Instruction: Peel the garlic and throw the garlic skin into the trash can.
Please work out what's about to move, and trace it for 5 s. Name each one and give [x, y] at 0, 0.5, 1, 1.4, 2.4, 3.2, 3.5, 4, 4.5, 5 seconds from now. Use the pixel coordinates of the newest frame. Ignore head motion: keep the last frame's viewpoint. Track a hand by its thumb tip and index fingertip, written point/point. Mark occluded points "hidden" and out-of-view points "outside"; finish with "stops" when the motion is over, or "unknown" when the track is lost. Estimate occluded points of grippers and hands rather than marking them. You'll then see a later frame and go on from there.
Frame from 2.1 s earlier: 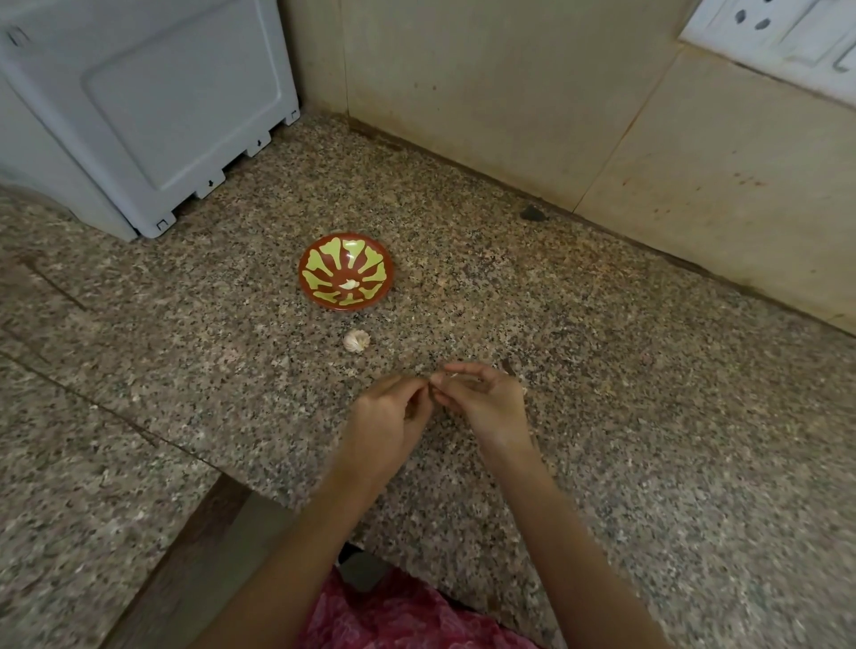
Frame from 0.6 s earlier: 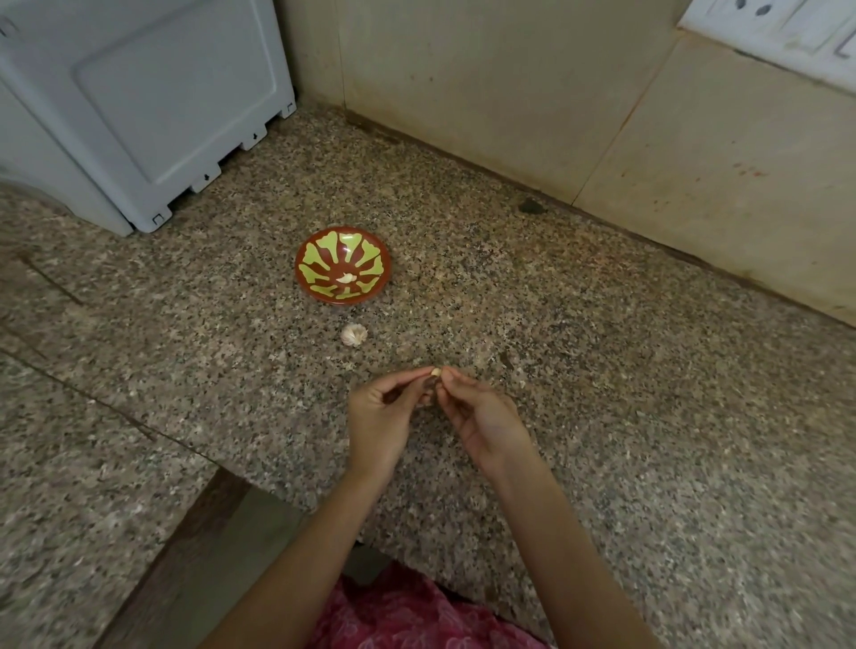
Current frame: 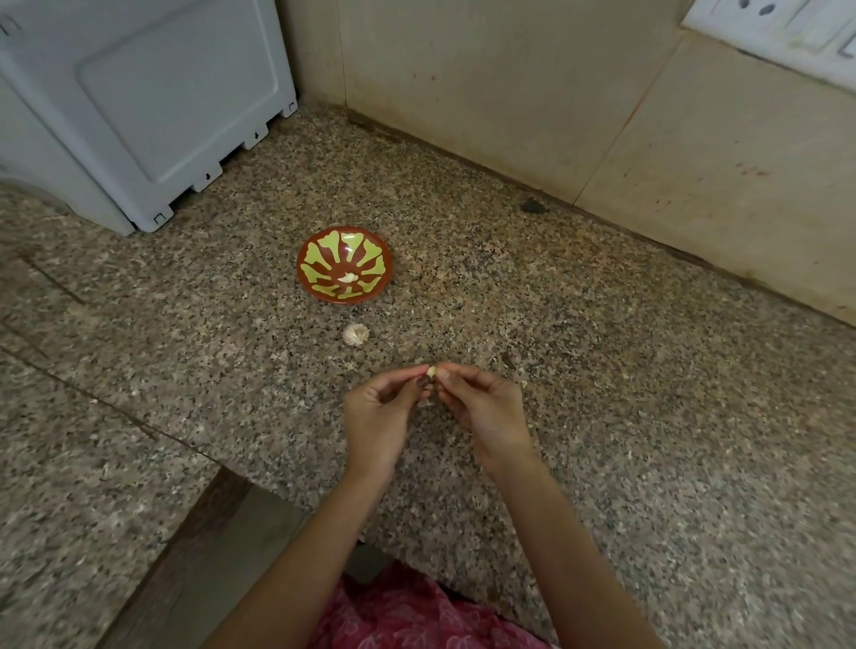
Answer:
left hand: [421, 383]/[425, 367] [417, 382]/[423, 366] [416, 377]/[407, 357] [420, 380]/[403, 364] [424, 381]/[426, 375] [415, 383]/[420, 370] [416, 378]/[419, 365] [421, 373]/[430, 360] [416, 363]/[417, 355] [414, 369]/[420, 365]
right hand: [437, 375]/[438, 366] [438, 380]/[431, 363] [432, 382]/[429, 367] [432, 385]/[429, 370] [435, 392]/[428, 371] [433, 378]/[432, 372] [440, 369]/[438, 362] [444, 371]/[442, 365] [437, 385]/[436, 369] [434, 374]/[430, 351]

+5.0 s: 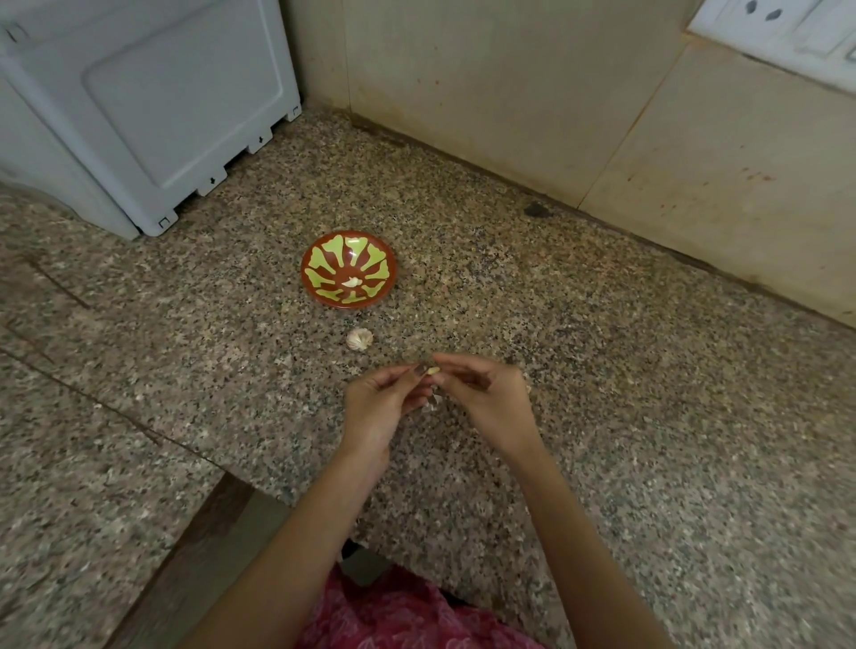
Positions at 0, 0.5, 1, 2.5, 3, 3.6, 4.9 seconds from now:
garlic clove: [432, 371] [431, 347] [435, 327] [444, 319] stops
papery garlic skin pieces: [429, 407] [429, 407] [429, 407] hidden [404, 427] [341, 435] [340, 439]
left hand: [418, 374]/[425, 371] [405, 380]/[412, 367] [400, 385]/[412, 372] [367, 416]/[381, 403] [400, 408]/[416, 402] [336, 419]/[356, 406] [335, 424]/[356, 411]
right hand: [438, 379]/[434, 356] [443, 353]/[435, 345] [443, 327]/[440, 320] [461, 417]/[447, 407] [430, 416]/[395, 406] [433, 410]/[427, 384] [438, 418]/[425, 407]

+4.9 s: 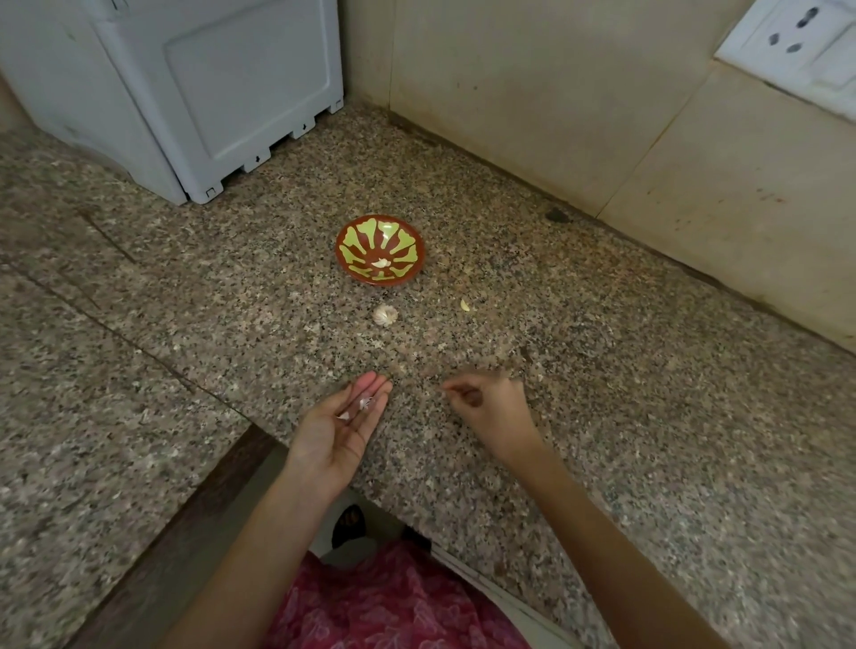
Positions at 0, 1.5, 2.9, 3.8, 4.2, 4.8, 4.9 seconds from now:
garlic clove: [465, 305] [465, 305] [465, 305] [465, 305] [458, 298] [447, 286] [425, 256]
papery garlic skin pieces: [361, 404] outside hidden hidden hidden hidden hidden
left hand: [359, 388]/[378, 379] outside outside outside/[110, 623] [335, 345]/[345, 331] [381, 322]/[374, 296] [385, 323]/[375, 297]
right hand: [454, 394]/[442, 383] outside outside [213, 538]/[183, 546] [427, 299]/[419, 289] [455, 291]/[448, 282] [436, 261]/[431, 249]

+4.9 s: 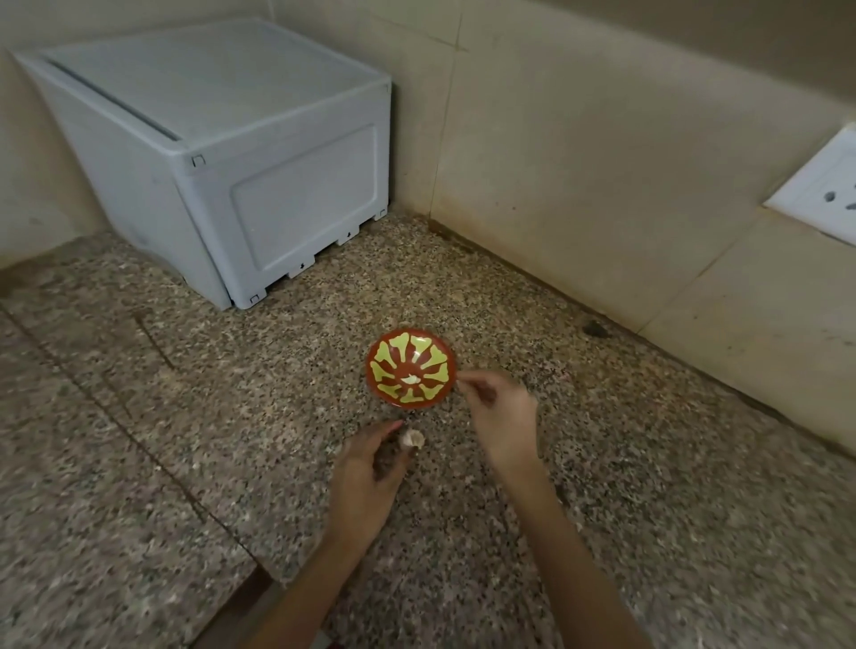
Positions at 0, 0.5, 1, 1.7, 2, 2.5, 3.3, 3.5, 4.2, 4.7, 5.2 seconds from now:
garlic clove: [456, 380] [417, 370] stops
slim garlic clove: hidden hidden hidden hidden hidden [454, 487] [451, 502] [455, 508] [460, 520] [468, 511] [480, 502]
left hand: [410, 452]/[402, 421] [414, 456]/[405, 423] [413, 471]/[411, 435] [407, 476]/[404, 440] [406, 476]/[403, 439] [407, 504]/[402, 474] [434, 513]/[443, 495] [438, 513]/[449, 494] [449, 526]/[457, 507] [457, 515]/[459, 499] [460, 516]/[465, 503]
right hand: [468, 388]/[463, 374] [436, 366]/[425, 359] [409, 453]/[417, 442] [412, 454]/[416, 443] [417, 454]/[422, 444] [457, 496]/[451, 487] [454, 515]/[453, 499] [458, 518]/[458, 504] [465, 527]/[461, 513] [466, 523]/[467, 504] [482, 511]/[481, 489]

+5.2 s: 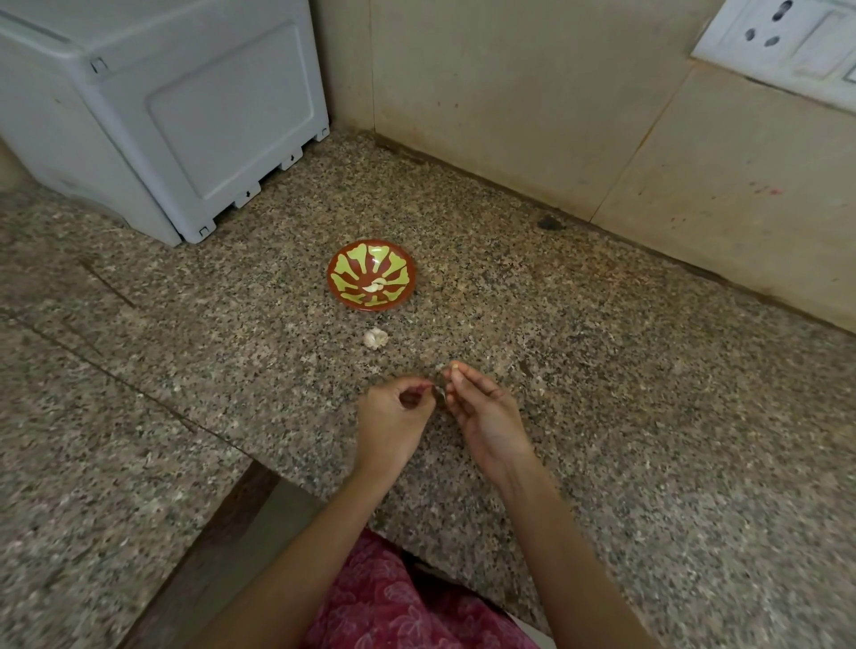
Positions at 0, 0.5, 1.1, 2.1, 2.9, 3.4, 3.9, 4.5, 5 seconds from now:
right hand: [450, 383]/[447, 366] [448, 386]/[448, 375] [446, 392]/[453, 376] [447, 380]/[456, 361] [442, 382]/[442, 370] [448, 385]/[447, 376] [451, 388]/[451, 374] [452, 379]/[449, 371] [454, 360]/[453, 353]

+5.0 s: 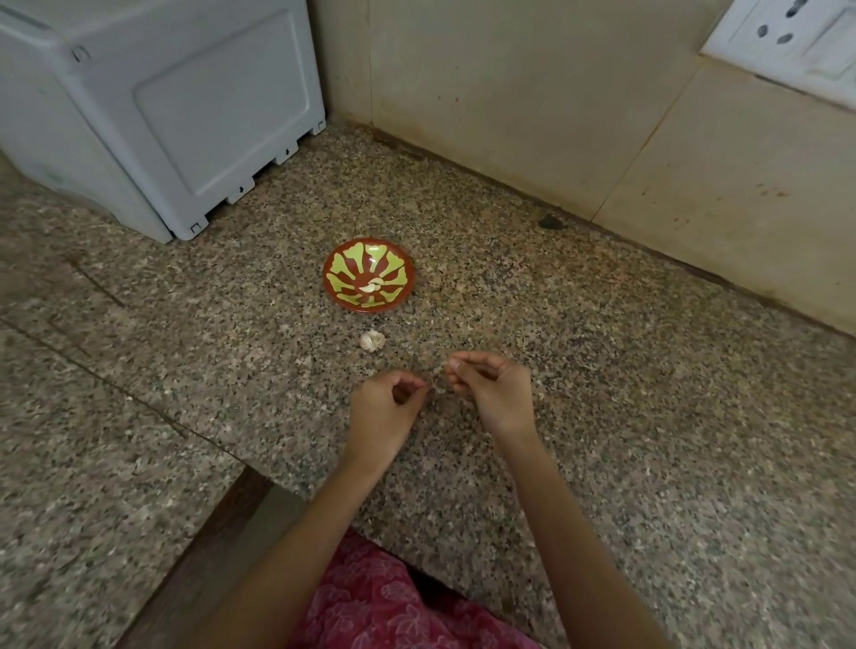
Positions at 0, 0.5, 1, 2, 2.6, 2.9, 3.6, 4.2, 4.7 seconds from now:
slim garlic clove: [448, 369] [436, 334] [438, 337] [438, 337] hidden hidden hidden hidden hidden
thin garlic skin scraps: [436, 393] [436, 393] [420, 391] [387, 386] outside outside outside hidden hidden
left hand: [423, 389]/[427, 383] [396, 386]/[412, 376] [376, 394]/[392, 384] [287, 477]/[301, 462] outside outside outside outside outside
right hand: [452, 364]/[452, 357] [451, 345]/[441, 331] [484, 432]/[432, 391] [389, 394]/[382, 379] outside outside outside outside outside

